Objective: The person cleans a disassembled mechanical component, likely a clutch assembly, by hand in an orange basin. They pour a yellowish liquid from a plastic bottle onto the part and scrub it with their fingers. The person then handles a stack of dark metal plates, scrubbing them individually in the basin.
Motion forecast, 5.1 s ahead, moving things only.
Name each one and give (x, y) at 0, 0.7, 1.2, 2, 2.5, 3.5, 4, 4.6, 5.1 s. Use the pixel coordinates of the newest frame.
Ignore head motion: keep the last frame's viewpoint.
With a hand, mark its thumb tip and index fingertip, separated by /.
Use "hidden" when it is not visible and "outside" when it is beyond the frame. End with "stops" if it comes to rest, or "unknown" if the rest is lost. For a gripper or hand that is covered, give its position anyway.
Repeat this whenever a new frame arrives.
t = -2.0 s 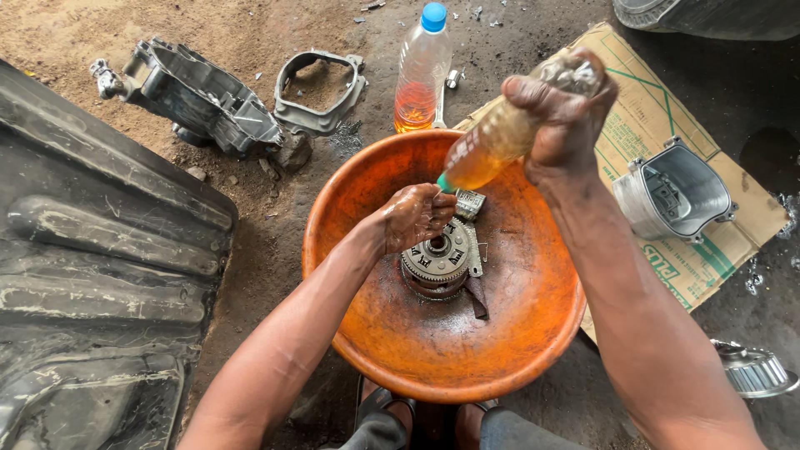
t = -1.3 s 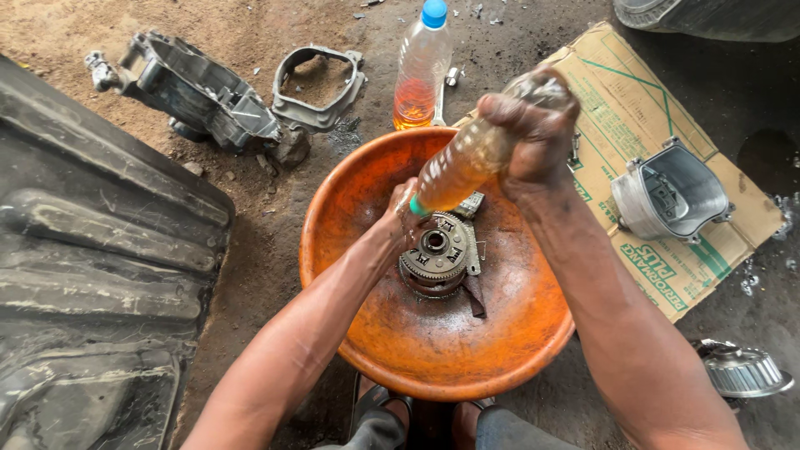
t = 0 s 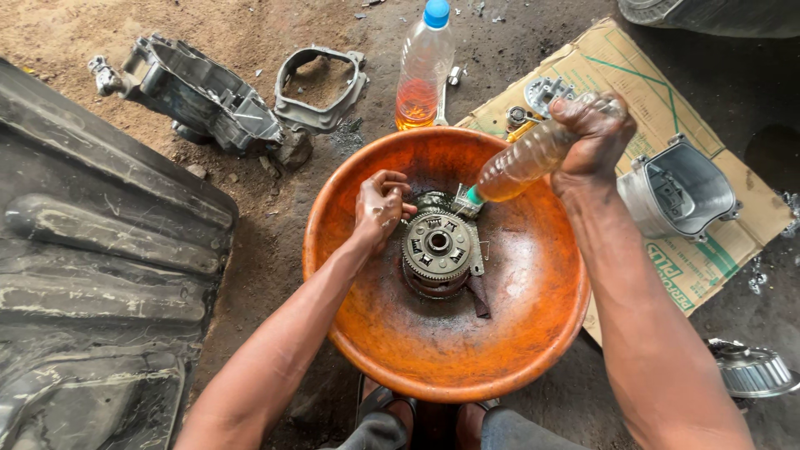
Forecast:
green-capped plastic bottle of yellowish liquid: (540, 150) (547, 144) (550, 141) (558, 142) (542, 148) (510, 155) (491, 166) (498, 153) (513, 143)
metal clutch basket with ring gear: (438, 246) (438, 246) (439, 247) (446, 228) (447, 234) (447, 239) (446, 238) (453, 236) (454, 231)
left hand: (397, 189)/(404, 181) (428, 206)/(422, 192) (457, 292)/(445, 189) (451, 270)/(439, 176) (456, 246)/(418, 183) (446, 190)/(464, 226) (431, 184)/(472, 227) (438, 195)/(447, 226) (484, 238)/(415, 214)
right hand: (563, 105)/(590, 109) (574, 97)/(599, 104) (570, 94)/(595, 104) (589, 91)/(614, 94) (564, 94)/(583, 97) (518, 125)/(546, 109) (485, 151)/(516, 127) (480, 145)/(513, 93) (510, 121)/(542, 98)

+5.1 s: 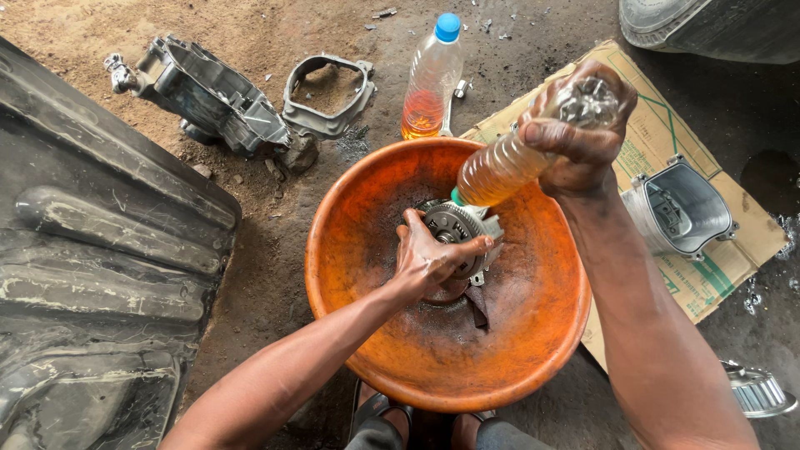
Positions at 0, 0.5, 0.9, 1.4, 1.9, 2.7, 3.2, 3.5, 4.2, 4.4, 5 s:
green-capped plastic bottle of yellowish liquid: (525, 153) (508, 154) (500, 159) (495, 163) (486, 174) (493, 171) (481, 183) (482, 183) (527, 149) (522, 150) (500, 169)
metal clutch basket with ring gear: (459, 238) (455, 241) (459, 242) (462, 246) (452, 256) (450, 250) (447, 259) (446, 258) (444, 234) (442, 236) (439, 239)
left hand: (489, 245)/(421, 219) (487, 273)/(431, 206) (481, 274)/(440, 200) (484, 266)/(435, 212) (482, 279)/(439, 223) (468, 286)/(438, 193) (468, 295)/(434, 229) (470, 295)/(447, 211) (425, 216)/(436, 229) (424, 211)/(437, 237) (431, 200)/(451, 240)
right hand: (524, 130)/(556, 109) (498, 134)/(533, 110) (496, 136)/(520, 110) (476, 156)/(508, 117) (463, 166)/(498, 142) (479, 156)/(508, 117) (466, 182)/(491, 144) (464, 181)/(489, 139) (531, 114)/(557, 114) (517, 123)/(540, 118) (492, 152)/(522, 119)

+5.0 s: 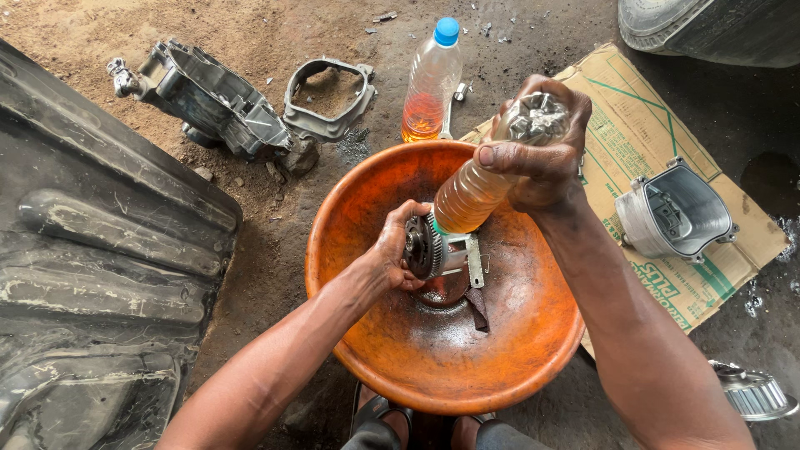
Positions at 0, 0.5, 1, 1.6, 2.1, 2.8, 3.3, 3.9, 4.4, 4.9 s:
green-capped plastic bottle of yellowish liquid: (494, 172) (495, 158) (487, 167) (471, 185) (482, 173) (504, 178) (526, 170) (555, 151) (537, 148) (509, 163)
metal clutch basket with ring gear: (436, 241) (432, 235) (433, 231) (428, 220) (428, 220) (419, 218) (408, 210) (412, 219) (445, 252) (454, 260)
left hand: (429, 202)/(449, 242) (409, 201)/(445, 228) (399, 194)/(433, 224) (387, 194)/(439, 222) (382, 202)/(449, 224) (378, 210)/(445, 213) (372, 208)/(430, 196) (373, 196)/(454, 200) (414, 216)/(465, 220) (435, 217)/(472, 231)
right hand: (486, 155)/(516, 123) (481, 145)/(514, 116) (468, 148)/(499, 117) (453, 178)/(483, 132) (474, 158)/(510, 122) (494, 171)/(532, 108) (539, 147)/(569, 120) (583, 107)/(608, 112) (558, 101)/(591, 94) (483, 140)/(499, 146)

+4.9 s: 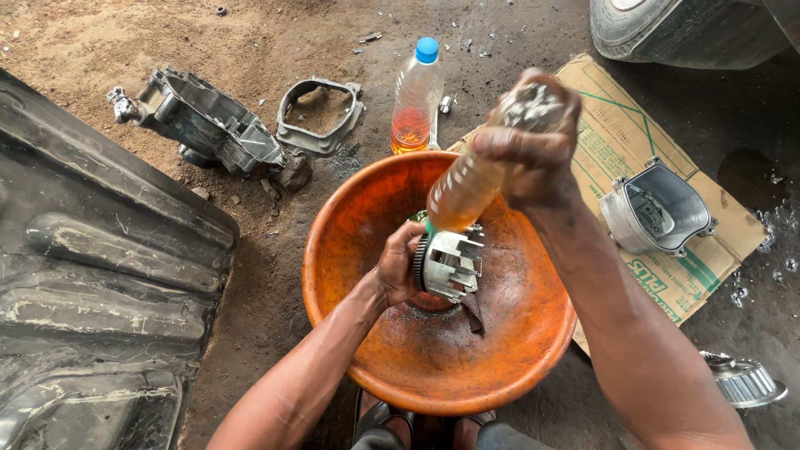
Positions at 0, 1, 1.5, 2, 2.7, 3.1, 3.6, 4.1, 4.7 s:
green-capped plastic bottle of yellowish liquid: (488, 165) (509, 146) (504, 156) (518, 137) (515, 149) (519, 144) (510, 153) (507, 137) (460, 165)
metal clutch basket with ring gear: (446, 262) (436, 245) (435, 240) (424, 237) (426, 236) (426, 234) (418, 235) (412, 244) (398, 250)
left hand: (426, 221)/(463, 234) (429, 215)/(406, 218) (429, 212)/(403, 213) (430, 218)/(399, 206) (427, 220)/(398, 205) (417, 210)/(402, 207) (393, 202)/(417, 228) (387, 205)/(416, 239) (375, 207)/(408, 240)
right hand: (462, 145)/(477, 150) (487, 123)/(507, 126) (477, 137)/(492, 128) (520, 106)/(554, 81) (509, 122)/(548, 95) (524, 109)/(554, 95) (526, 107)/(547, 106) (508, 86)/(548, 89) (449, 145)/(467, 116)

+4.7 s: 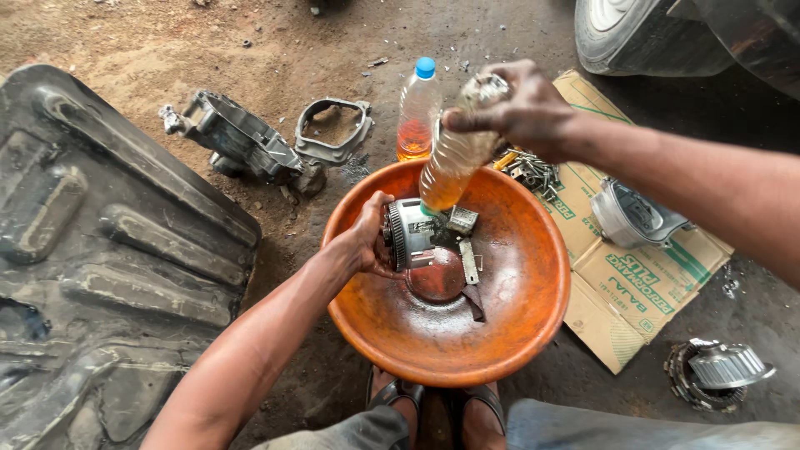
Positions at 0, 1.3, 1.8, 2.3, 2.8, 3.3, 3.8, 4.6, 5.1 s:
green-capped plastic bottle of yellowish liquid: (461, 145) (522, 141) (513, 146) (488, 154) (479, 151) (490, 152) (498, 137) (511, 136) (505, 135)
metal clutch basket with ring gear: (411, 234) (417, 228) (413, 226) (415, 224) (413, 223) (412, 218) (407, 212) (405, 216) (434, 238)
left hand: (391, 194)/(420, 226) (394, 190)/(421, 222) (388, 187)/(425, 222) (389, 186)/(423, 219) (385, 189)/(409, 225) (381, 190)/(416, 217) (367, 197)/(417, 206) (370, 190)/(436, 214) (430, 258)/(419, 199)
right hand: (452, 126)/(467, 108) (536, 121)/(549, 117) (516, 125)/(531, 117) (485, 148)/(502, 130) (477, 142)/(492, 125) (486, 140)/(502, 125) (486, 127)/(507, 119) (507, 116)/(527, 114) (503, 111)/(523, 104)

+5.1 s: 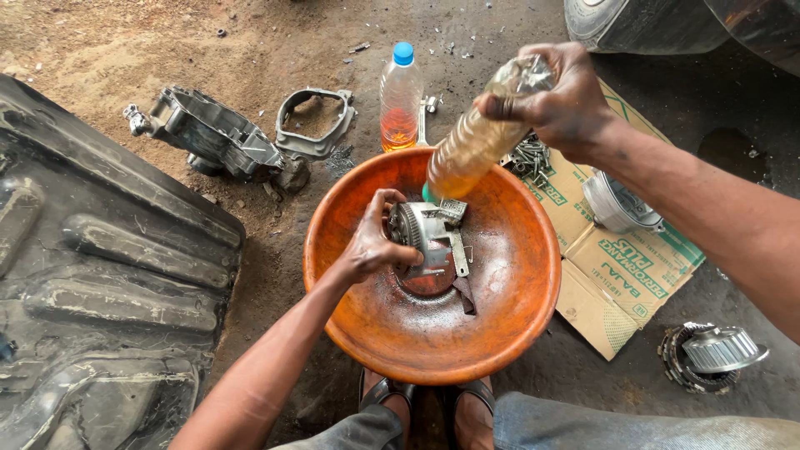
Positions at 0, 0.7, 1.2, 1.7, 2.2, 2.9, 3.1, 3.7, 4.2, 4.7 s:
green-capped plastic bottle of yellowish liquid: (485, 131) (489, 148) (487, 155) (485, 126) (485, 126) (474, 122) (474, 124) (456, 131) (452, 147) (461, 140)
left hand: (414, 260)/(401, 199) (414, 265)/(401, 200) (409, 260)/(401, 200) (412, 267)/(400, 201) (420, 283)/(436, 237) (422, 282)/(419, 216) (411, 249)/(387, 192) (395, 215)/(400, 195) (396, 224)/(396, 197) (390, 217)/(395, 199)
right hand: (481, 106)/(502, 97) (486, 124)/(495, 113) (482, 134)/(494, 117) (483, 102)/(506, 96) (482, 107)/(511, 103) (473, 91)/(494, 88) (471, 95)/(490, 90) (452, 101)/(466, 93) (448, 119)/(463, 107) (457, 111)/(475, 106)

